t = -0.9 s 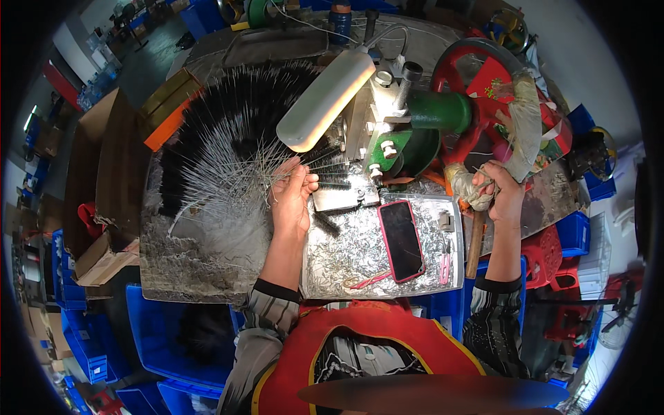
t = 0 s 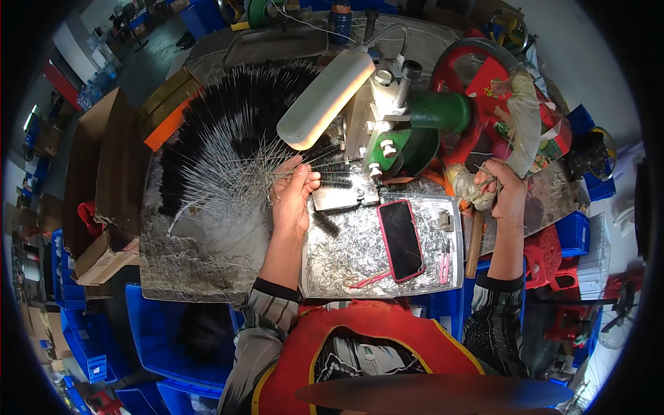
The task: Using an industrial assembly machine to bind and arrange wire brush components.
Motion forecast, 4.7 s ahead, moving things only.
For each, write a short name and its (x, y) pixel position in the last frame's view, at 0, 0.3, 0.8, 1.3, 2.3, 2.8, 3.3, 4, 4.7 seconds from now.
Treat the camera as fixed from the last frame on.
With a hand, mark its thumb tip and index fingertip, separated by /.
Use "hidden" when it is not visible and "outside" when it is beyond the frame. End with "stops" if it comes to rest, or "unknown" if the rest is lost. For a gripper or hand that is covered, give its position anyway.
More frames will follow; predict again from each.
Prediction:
bunch of black wire-stem brushes: (316, 177) (318, 177) (317, 175) (317, 174) (315, 169) (316, 165) stops
left hand: (304, 167)/(303, 160) (304, 167)/(303, 159) (303, 165)/(303, 159) (303, 163)/(304, 157) (294, 160)/(295, 153) (292, 158)/(294, 150) (289, 159)/(290, 149) (289, 159)/(289, 149) (275, 157)/(289, 151)
right hand: (493, 161)/(489, 166) (493, 162)/(489, 168) (495, 160)/(488, 163) (482, 166)/(478, 168) (495, 158)/(491, 163) (479, 169)/(475, 168) (493, 160)/(488, 168) (486, 164)/(482, 166) (490, 162)/(486, 163)

